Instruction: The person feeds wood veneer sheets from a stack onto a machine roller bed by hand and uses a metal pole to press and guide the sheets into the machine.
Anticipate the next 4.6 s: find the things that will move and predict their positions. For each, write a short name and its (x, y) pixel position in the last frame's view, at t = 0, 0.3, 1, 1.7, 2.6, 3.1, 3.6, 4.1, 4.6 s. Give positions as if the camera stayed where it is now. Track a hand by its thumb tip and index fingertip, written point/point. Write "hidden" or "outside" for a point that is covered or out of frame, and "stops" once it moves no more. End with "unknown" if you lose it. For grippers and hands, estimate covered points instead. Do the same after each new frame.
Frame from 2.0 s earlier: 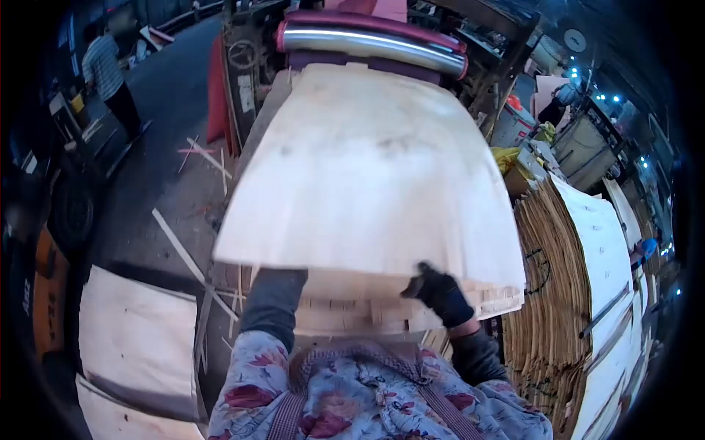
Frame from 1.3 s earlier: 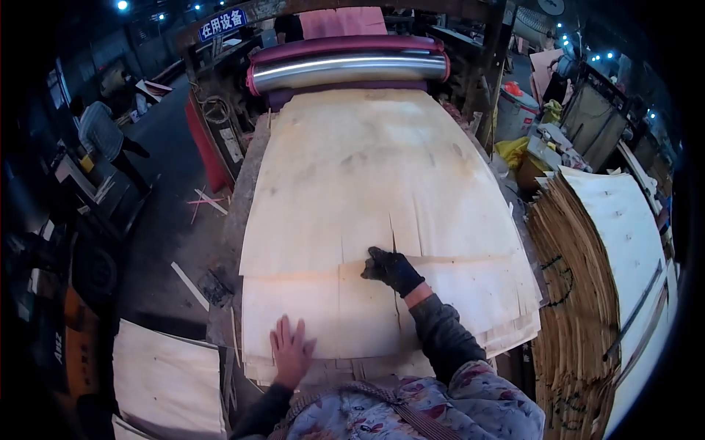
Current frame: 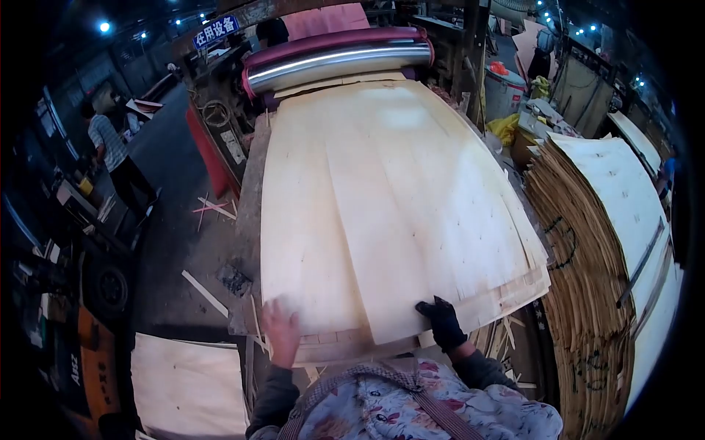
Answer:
half-width veneer piece: (413, 192) (439, 148) (395, 99) hidden hidden hidden hidden hidden hidden
cracked wood veneer sheet: (308, 203) (308, 203) (402, 178) (397, 181) (367, 100) (367, 100) hidden hidden hidden
narrow veneer strip: hidden hidden hidden hidden (365, 215) (365, 215) (348, 178) (349, 139) (337, 124)
wide veneer strip: hidden hidden hidden hidden (419, 194) (419, 194) (419, 194) (400, 136) (390, 114)
left hand: (296, 316)/(277, 302) (284, 314)/(264, 305) (256, 315)/(254, 299) (237, 288)/(234, 270) (291, 304)/(278, 291) (383, 312)/(364, 287) (346, 292)/(336, 266) (345, 245)/(334, 227) (319, 173)/(311, 166)
right hand: (426, 311)/(414, 303) (417, 235)/(414, 233) (418, 296)/(405, 299) (425, 293)/(422, 287) (415, 273)/(406, 266) (444, 318)/(437, 317) (449, 308)/(447, 301) (409, 242)/(418, 218) (384, 170)/(392, 157)

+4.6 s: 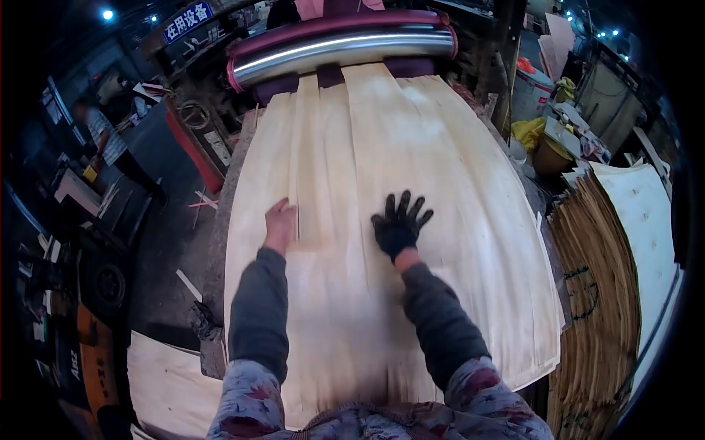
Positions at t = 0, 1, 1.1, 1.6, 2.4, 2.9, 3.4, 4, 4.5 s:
narrow veneer strip: (310, 154) (275, 101) hidden hidden hidden hidden hidden hidden hidden
wide veneer strip: (386, 154) (341, 94) (341, 94) hidden hidden hidden hidden hidden hidden
frayed wood veneer sheet: (352, 242) (352, 321) (345, 335) (391, 265) (310, 168) (310, 168) hidden hidden hidden
pale wood veneer sheet: hidden hidden hidden (373, 383) (373, 383) (338, 346) (385, 271) (387, 178) (387, 178)
brown-streaked veneer sheet: hidden hidden hidden hidden hidden hidden (361, 415) (361, 415) (374, 328)
left hand: (293, 211)/(286, 199) (200, 339)/(204, 329) (193, 342)/(199, 332) (235, 353)/(219, 336) (245, 372)/(238, 364) (204, 378)/(202, 372) (231, 363)/(230, 354) (255, 374)/(241, 363) (221, 390)/(218, 377)
right hand: (377, 217)/(392, 197) (390, 428)/(372, 428) (396, 429)/(378, 429) (402, 325)/(395, 327) (368, 382)/(354, 376) outside/(379, 437) (396, 388)/(398, 379) (384, 288)/(374, 287) (382, 435)/(367, 429)

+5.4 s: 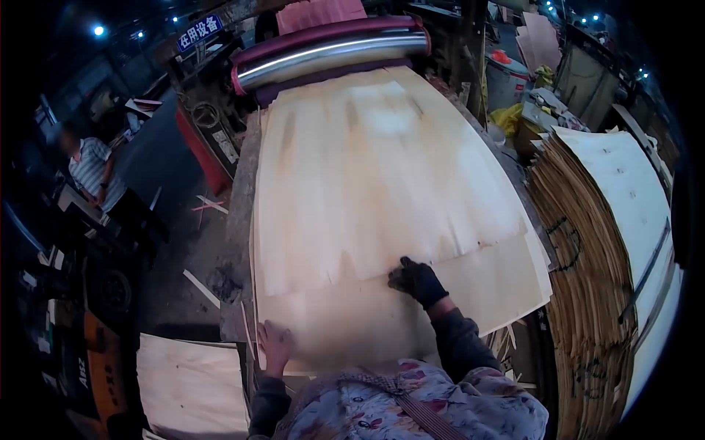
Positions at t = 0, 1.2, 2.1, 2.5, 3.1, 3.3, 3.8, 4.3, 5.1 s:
brown-streaked veneer sheet: (374, 170) (320, 92) hidden hidden hidden hidden hidden hidden hidden
tan wood veneer sheet: (380, 308) (334, 249) (381, 149) (320, 90) (320, 90) (320, 90) hidden hidden hidden
pale wood veneer sheet: hidden hidden (398, 255) (398, 255) (344, 262) (343, 255) (355, 230) (335, 249) (334, 89)
left hand: (287, 334)/(266, 321) (225, 329)/(222, 310) (291, 332)/(269, 321) (285, 337)/(276, 324) (246, 334)/(243, 320) (228, 328)/(222, 316) (272, 311)/(267, 306) (241, 297)/(239, 286) (282, 309)/(268, 302)
right hand: (403, 265)/(398, 267) (406, 370)/(401, 369) (398, 218)/(393, 222) (390, 295)/(377, 293) (419, 365)/(407, 369) (427, 370)/(422, 366) (425, 330)/(418, 336) (426, 329)/(408, 342) (395, 273)/(383, 271)

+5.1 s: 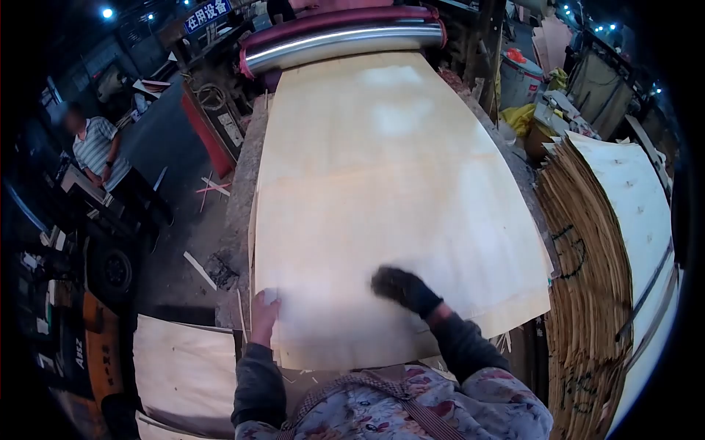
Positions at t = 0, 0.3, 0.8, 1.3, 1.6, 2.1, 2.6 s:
pale wood veneer sheet: (386, 242) (372, 219) (384, 205) (386, 146) (361, 117) (361, 117) hidden
veneer sheet with small knots: hidden hidden (396, 266) (396, 266) (396, 266) (350, 261) (387, 206)
left hand: (278, 300)/(264, 291) (247, 294)/(245, 281) (236, 295)/(235, 282) (293, 322)/(274, 310) (287, 324)/(272, 310) (253, 324)/(252, 298) (260, 306)/(255, 291)
right hand: (395, 271)/(383, 268) (400, 343)/(387, 347) (424, 320)/(417, 329) (398, 215)/(393, 220) (386, 279)/(375, 273) (428, 362)/(418, 359) (408, 349)/(413, 333)

